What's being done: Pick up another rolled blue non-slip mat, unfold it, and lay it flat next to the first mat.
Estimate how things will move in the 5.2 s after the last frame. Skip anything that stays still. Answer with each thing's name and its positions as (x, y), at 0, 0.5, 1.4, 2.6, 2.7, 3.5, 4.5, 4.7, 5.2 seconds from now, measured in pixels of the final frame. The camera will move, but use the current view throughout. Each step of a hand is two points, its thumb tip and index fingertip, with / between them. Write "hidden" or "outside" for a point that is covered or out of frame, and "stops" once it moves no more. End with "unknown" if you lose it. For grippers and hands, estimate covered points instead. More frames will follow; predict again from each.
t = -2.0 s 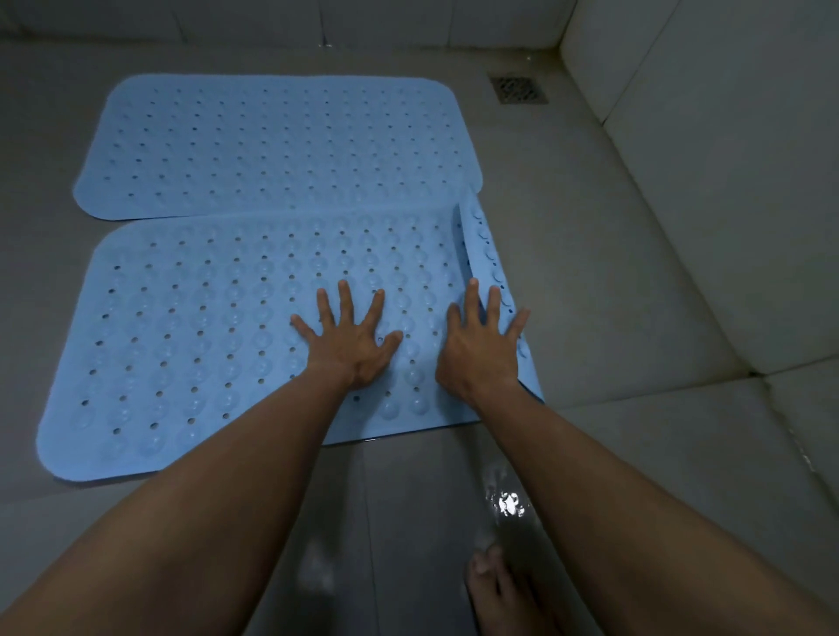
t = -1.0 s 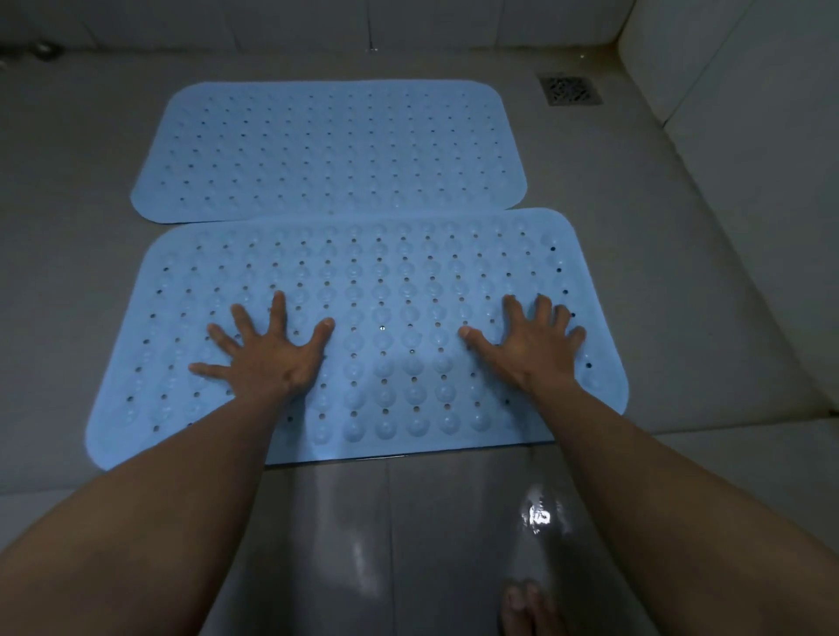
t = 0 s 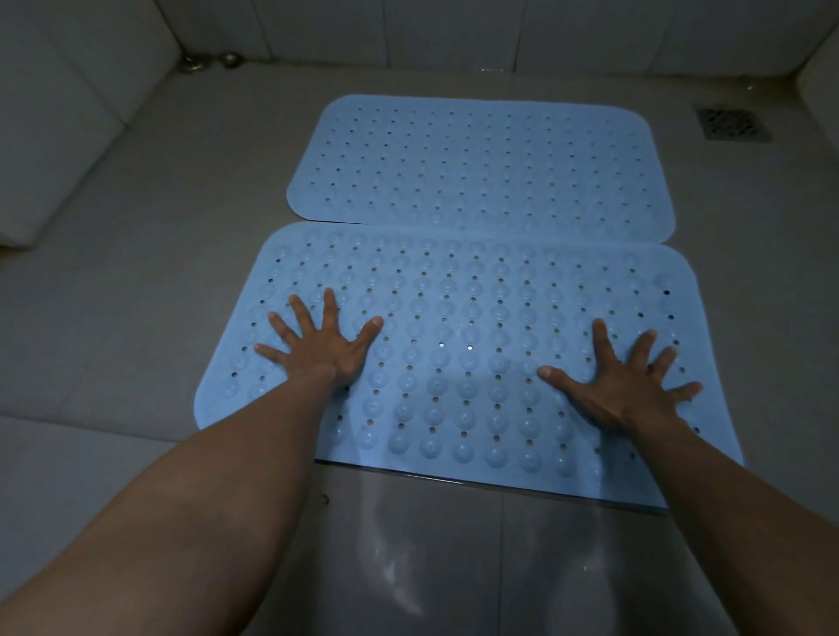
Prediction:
left hand: (381, 319)/(327, 294) (374, 316)/(322, 291) (368, 318)/(319, 292) (341, 255)/(332, 225) (341, 254)/(332, 225) (340, 254)/(332, 225) (564, 278)/(534, 239) (564, 278)/(533, 238) (564, 278)/(540, 241)
right hand: (543, 368)/(600, 324) (537, 368)/(595, 323) (532, 371)/(590, 325) (368, 256)/(378, 227) (368, 255)/(378, 226) (370, 257)/(381, 225) (597, 278)/(622, 250) stops

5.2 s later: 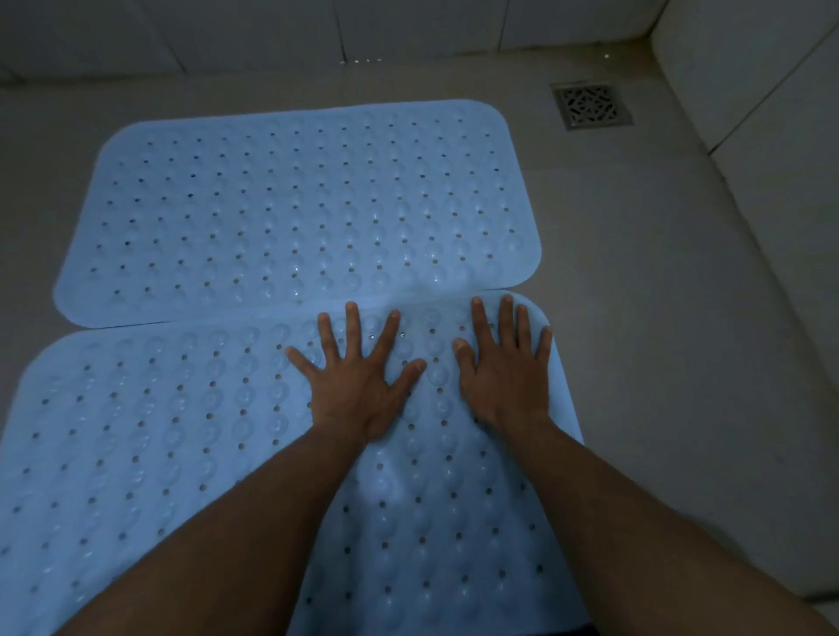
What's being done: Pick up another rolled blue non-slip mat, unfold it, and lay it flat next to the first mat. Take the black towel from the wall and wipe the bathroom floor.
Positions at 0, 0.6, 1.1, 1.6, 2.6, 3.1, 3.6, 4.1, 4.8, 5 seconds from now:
left hand: (419, 359)/(389, 310) (223, 484)/(198, 424) (146, 537)/(110, 480) (142, 538)/(111, 480) (439, 497)/(409, 434) (436, 496)/(410, 432) (375, 489)/(351, 415) (246, 232)/(205, 86) unknown
right hand: (464, 340)/(485, 298) (312, 456)/(352, 392) (181, 552)/(233, 471) (190, 543)/(234, 472) (483, 496)/(493, 442) (484, 499)/(494, 443) (453, 487)/(475, 407) (460, 243)/(499, 98) unknown

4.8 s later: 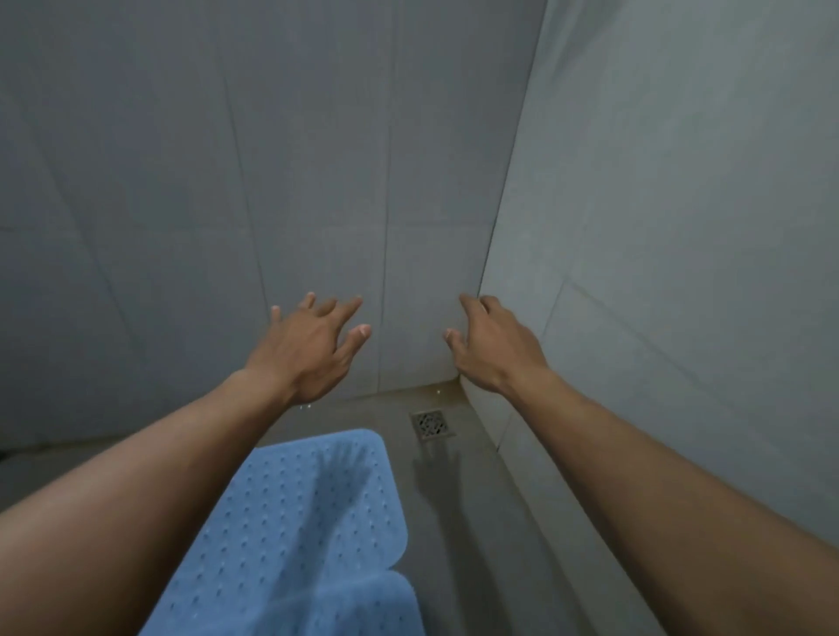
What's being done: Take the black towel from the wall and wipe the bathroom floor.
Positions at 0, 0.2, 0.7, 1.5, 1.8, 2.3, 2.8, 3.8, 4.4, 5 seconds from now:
black striped towel: hidden outside outside outside outside outside outside (148, 284) (185, 450) (193, 471)
left hand: (366, 325)/(357, 295) (422, 165)/(409, 141) outside outside outside outside outside (37, 208)/(51, 209) (132, 413)/(132, 417) (165, 445)/(157, 447)
right hand: (449, 326)/(466, 292) (504, 184)/(519, 153) outside outside outside outside outside (183, 207)/(177, 212) (210, 401)/(208, 404) (202, 429)/(207, 424)

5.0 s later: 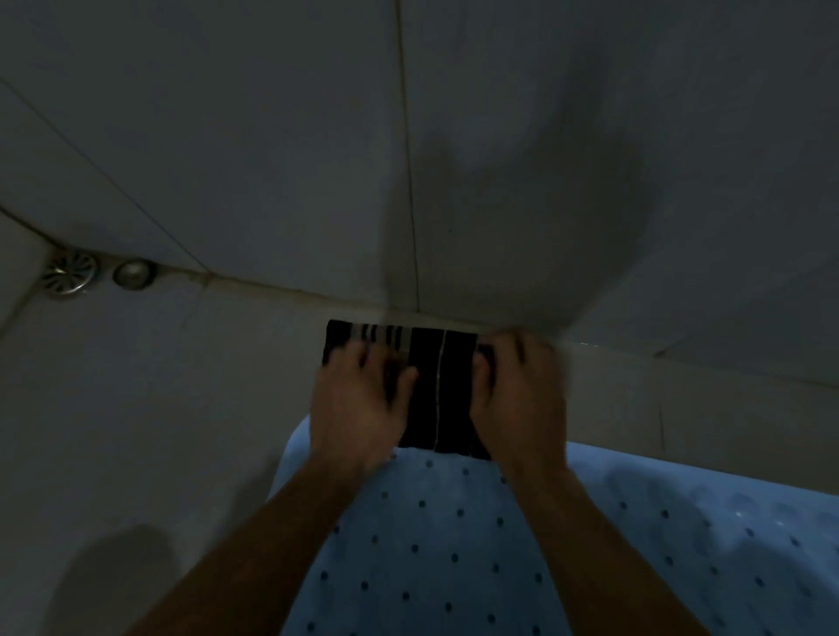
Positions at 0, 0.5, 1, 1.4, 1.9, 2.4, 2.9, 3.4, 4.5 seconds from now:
black striped towel: (430, 391) (433, 380) (436, 379) (512, 389) (600, 404) (710, 422) (810, 438) (812, 436) outside
left hand: (405, 366)/(387, 359) (414, 374)/(398, 332) (420, 367)/(402, 321) (502, 379)/(473, 327) (595, 393)/(554, 342) (716, 415)/(660, 361) (823, 432)/(757, 377) (825, 434)/(757, 378) outside
right hand: (484, 359)/(496, 348) (459, 371)/(480, 330) (460, 374)/(483, 331) (542, 388)/(556, 344) (643, 409)/(659, 358) (768, 431)/(778, 381) outside outside outside

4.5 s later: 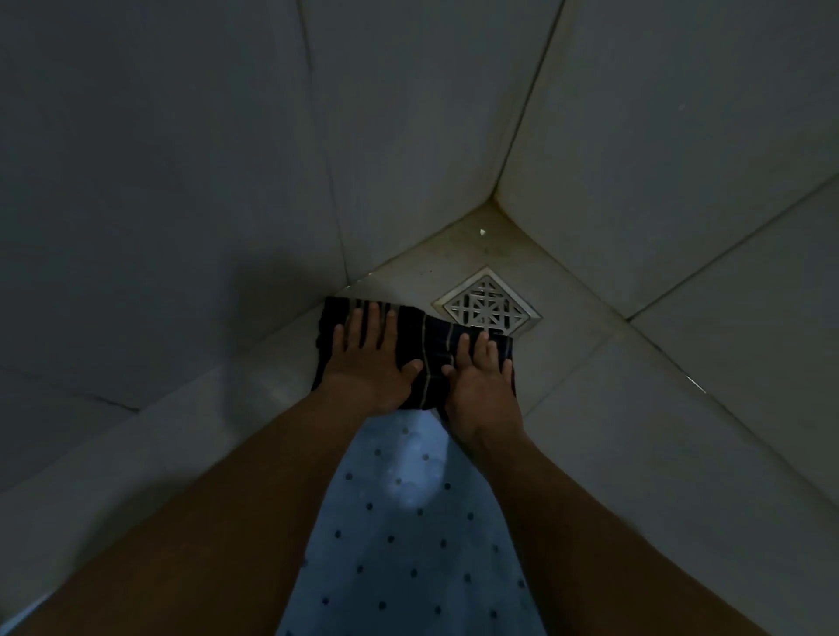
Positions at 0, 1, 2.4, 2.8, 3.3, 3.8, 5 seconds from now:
black striped towel: (417, 359) (474, 377) (533, 403) (535, 403) (601, 441) (661, 492) outside
left hand: (418, 357)/(389, 308) (470, 363)/(448, 318) (523, 393)/(480, 356) (522, 394)/(480, 356) (590, 436)/(538, 407) (653, 493)/(594, 469) outside/(705, 614)
right hand: (446, 374)/(460, 338) (508, 375)/(528, 339) (561, 392)/(564, 342) (560, 389)/(557, 341) (625, 428)/(605, 374) (680, 472)/(651, 416) (792, 619)/(756, 544)

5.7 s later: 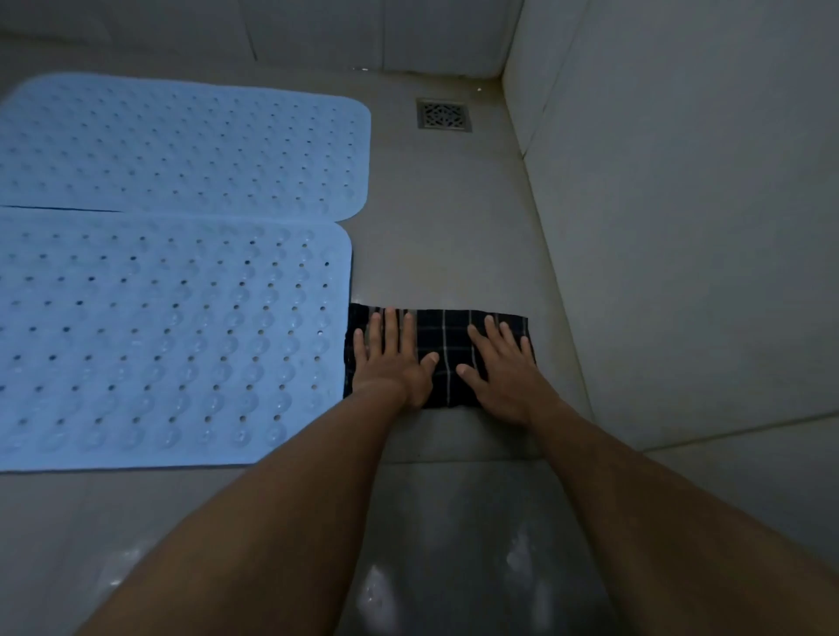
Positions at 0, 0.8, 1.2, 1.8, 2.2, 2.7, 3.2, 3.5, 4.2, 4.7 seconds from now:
black striped towel: (439, 357) (418, 352) (415, 377) (396, 457) (371, 500) (344, 527) (221, 536) (199, 530) (79, 529) outside
left hand: (433, 349)/(404, 310) (387, 396)/(397, 340) (373, 393)/(385, 373) (338, 490)/(350, 453) (350, 499)/(348, 465) (326, 539)/(320, 469) (194, 552)/(190, 473) (170, 533)/(160, 462) (39, 530)/(31, 458) outside
right hand: (460, 362)/(472, 321) (463, 370)/(451, 333) (463, 403)/(448, 377) (446, 485)/(440, 456) (402, 494)/(424, 449) (365, 531)/(383, 470) (236, 544)/(260, 472) (216, 540)/(246, 468) (86, 546)/(105, 473) outside

